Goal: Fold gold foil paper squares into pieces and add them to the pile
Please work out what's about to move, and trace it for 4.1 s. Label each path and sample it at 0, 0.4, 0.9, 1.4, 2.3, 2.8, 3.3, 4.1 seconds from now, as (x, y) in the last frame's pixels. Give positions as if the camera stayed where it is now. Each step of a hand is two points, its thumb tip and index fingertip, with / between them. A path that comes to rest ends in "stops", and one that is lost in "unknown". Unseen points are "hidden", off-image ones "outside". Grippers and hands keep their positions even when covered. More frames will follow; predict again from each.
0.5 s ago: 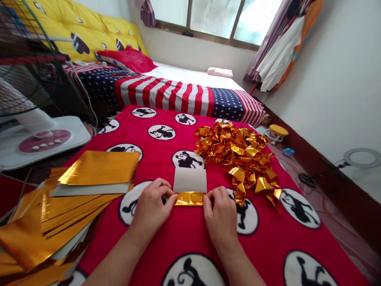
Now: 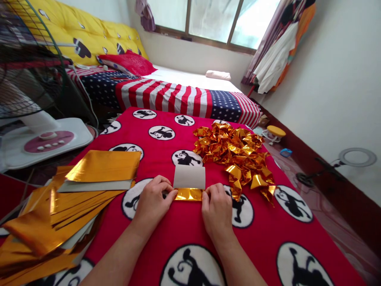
left hand: (175, 189)/(173, 194) (174, 190)/(173, 195) (176, 190)/(179, 191) (185, 194)/(181, 192) (179, 196)/(181, 192) (177, 195)/(180, 191) (180, 195)/(187, 191) (184, 222)/(184, 191)
right hand: (207, 192)/(206, 196) (207, 192)/(207, 194) (206, 191)/(204, 190) (196, 191)/(205, 192) (214, 198)/(208, 193) (167, 227)/(179, 194) (188, 221)/(195, 194) (192, 219)/(196, 194)

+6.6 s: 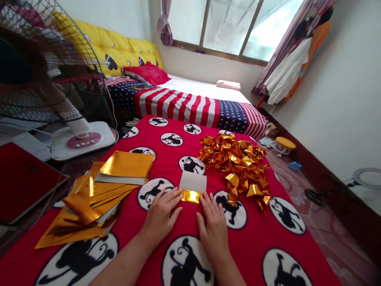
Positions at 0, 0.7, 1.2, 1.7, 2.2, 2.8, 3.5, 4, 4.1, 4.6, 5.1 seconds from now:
gold foil paper square with grey back: (193, 188) (190, 192) (190, 192) (188, 197) (191, 195) (183, 203) (188, 201) (186, 206) stops
left hand: (179, 206)/(186, 197) (174, 204)/(184, 195) (175, 193)/(178, 195) (171, 188)/(172, 181) (178, 198)/(174, 184) (179, 185)/(177, 174) (181, 194)/(184, 181) (182, 191)/(184, 188) (182, 191)/(184, 188) stops
right hand: (202, 213)/(200, 197) (204, 207)/(199, 202) (204, 208)/(203, 198) (204, 204)/(201, 205) (205, 203)/(203, 203) (200, 193)/(203, 183) (199, 195)/(198, 191) (198, 194)/(196, 193) stops

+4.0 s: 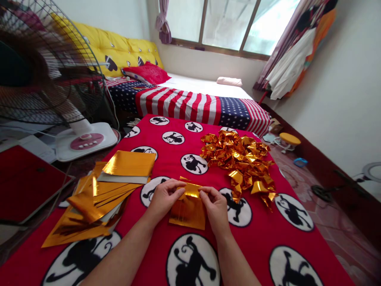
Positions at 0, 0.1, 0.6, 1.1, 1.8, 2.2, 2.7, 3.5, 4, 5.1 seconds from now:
left hand: (184, 189)/(187, 186) (184, 189)/(187, 186) (184, 191)/(187, 181) (184, 191)/(187, 183) (182, 190)/(185, 191) (184, 190)/(187, 187) (185, 194)/(188, 190) (183, 194)/(187, 189) (184, 194)/(188, 189) (186, 194)/(188, 195)
right hand: (201, 192)/(199, 191) (200, 191)/(199, 190) (199, 192)/(199, 191) (199, 193)/(199, 192) (199, 195)/(197, 194) (197, 195)/(197, 192) stops

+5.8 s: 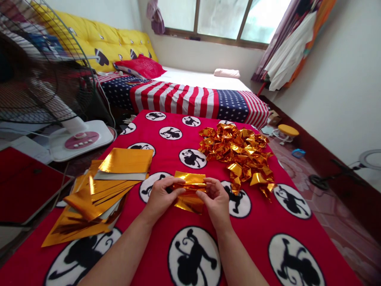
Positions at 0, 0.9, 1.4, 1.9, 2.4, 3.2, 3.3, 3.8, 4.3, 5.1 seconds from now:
right hand: (198, 191)/(205, 181) (201, 188)/(206, 183) (201, 189)/(204, 182) (202, 189)/(204, 182) (201, 189)/(204, 183) (204, 188)/(207, 185) (205, 188)/(207, 185) (206, 188)/(207, 185) (206, 188)/(207, 183) (205, 190)/(206, 192)

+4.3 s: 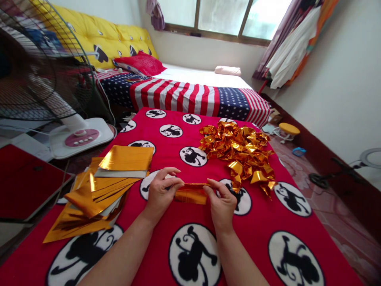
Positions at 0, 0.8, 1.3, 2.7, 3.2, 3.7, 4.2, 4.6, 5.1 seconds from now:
gold foil paper square with grey back: (192, 192) (192, 193) (193, 194) (191, 204) (193, 198) (192, 200) (191, 206) (191, 209) (186, 204)
left hand: (182, 182)/(183, 183) (182, 183)/(182, 185) (189, 187)/(186, 188) (194, 191)/(195, 196) (191, 188)/(190, 188) (190, 188)/(188, 192) (191, 190)/(189, 192) (193, 191)/(191, 196) (187, 188)/(185, 191)
right hand: (206, 186)/(208, 181) (205, 188)/(206, 190) (207, 189)/(208, 191) (200, 192)/(202, 188) (207, 187)/(207, 189) (202, 190)/(201, 191) (197, 192)/(197, 197) (196, 194)/(196, 199) (201, 194)/(200, 198)

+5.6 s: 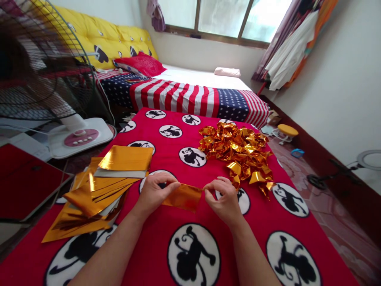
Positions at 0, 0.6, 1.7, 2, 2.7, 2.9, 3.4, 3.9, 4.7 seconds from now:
gold foil paper square with grey back: (183, 196) (188, 201) (190, 199) (193, 195) (189, 203) (189, 202) (191, 186) (189, 179) (188, 184)
left hand: (179, 183)/(178, 186) (186, 188)/(184, 189) (176, 187)/(177, 190) (177, 181)/(176, 179) (188, 188)/(187, 191) (186, 186)/(184, 191) (179, 181)/(179, 182) (175, 184)/(177, 183) (180, 189)/(180, 190)
right hand: (209, 190)/(207, 195) (194, 191)/(194, 196) (201, 190)/(200, 195) (205, 187)/(205, 192) (196, 189)/(195, 196) (196, 190)/(195, 195) (205, 186)/(201, 189) (206, 187)/(199, 188) (199, 193)/(196, 198)

